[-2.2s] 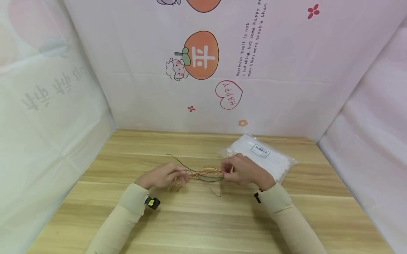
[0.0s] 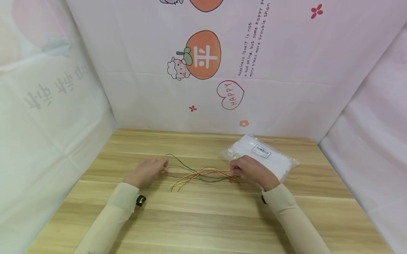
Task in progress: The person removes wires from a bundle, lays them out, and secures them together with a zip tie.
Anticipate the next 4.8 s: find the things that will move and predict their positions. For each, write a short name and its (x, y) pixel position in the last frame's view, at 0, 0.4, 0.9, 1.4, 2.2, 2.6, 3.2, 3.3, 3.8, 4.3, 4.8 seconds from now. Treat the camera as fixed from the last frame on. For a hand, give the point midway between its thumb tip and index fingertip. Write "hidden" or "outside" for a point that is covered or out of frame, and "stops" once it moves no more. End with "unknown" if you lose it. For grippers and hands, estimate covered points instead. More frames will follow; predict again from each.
left hand: (171, 169) (172, 172) (180, 170) (198, 175) (195, 178) stops
right hand: (237, 173) (235, 175) (236, 174) (241, 169) (261, 162) (254, 165) stops

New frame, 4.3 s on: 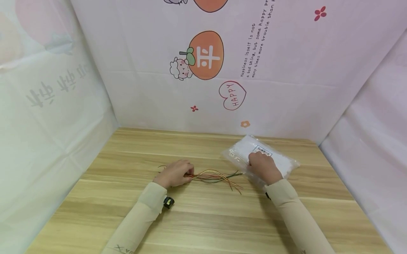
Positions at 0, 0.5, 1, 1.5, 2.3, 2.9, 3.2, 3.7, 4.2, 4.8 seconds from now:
white zip tie: hidden hidden (243, 150) (242, 150) (233, 160) (231, 178) (227, 181) (225, 188) (223, 187) (215, 187)
right hand: (256, 167) (256, 164) (252, 157) (245, 152) (235, 161) (232, 175) (233, 184) (235, 192) (237, 191) (232, 192)

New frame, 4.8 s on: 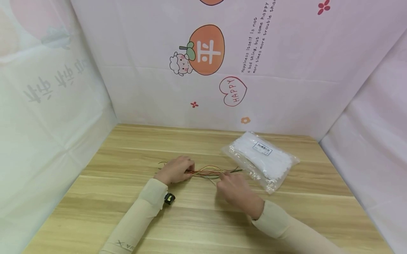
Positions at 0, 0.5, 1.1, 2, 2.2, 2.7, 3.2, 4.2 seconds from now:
white zip tie: (216, 184) (211, 181) (206, 179) (202, 178) (203, 177) (204, 176) (204, 180) (201, 180)
left hand: (197, 174) (197, 175) (197, 175) (205, 166) (205, 166) (206, 165) (206, 165) (209, 161)
right hand: (232, 189) (224, 187) (218, 186) (214, 187) (214, 187) (211, 187) (213, 194) (208, 169)

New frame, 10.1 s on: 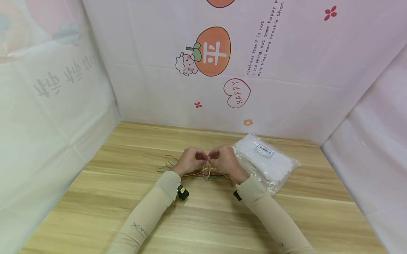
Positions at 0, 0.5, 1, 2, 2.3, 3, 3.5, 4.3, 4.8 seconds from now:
white zip tie: (209, 173) (208, 172) (208, 173) (205, 172) (206, 171) (205, 168) (206, 167) (206, 163) (205, 160)
left hand: (211, 161) (211, 161) (211, 161) (212, 161) (212, 161) (210, 162) (211, 162) (213, 165) (211, 169)

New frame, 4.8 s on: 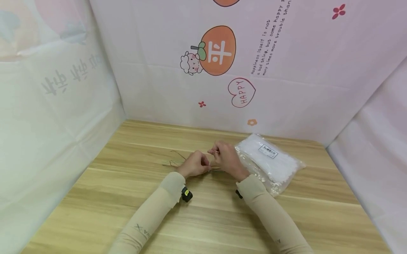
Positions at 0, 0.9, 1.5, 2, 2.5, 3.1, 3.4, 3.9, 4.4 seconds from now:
white zip tie: (209, 159) (208, 148) (208, 147) (209, 150) (208, 159) stops
left hand: (214, 169) (210, 170) (208, 169) (209, 170) (206, 171) (193, 166) (187, 166) (181, 167) (185, 167)
right hand: (216, 152) (216, 144) (213, 169) (218, 169) (219, 170) (226, 170) (230, 169) stops

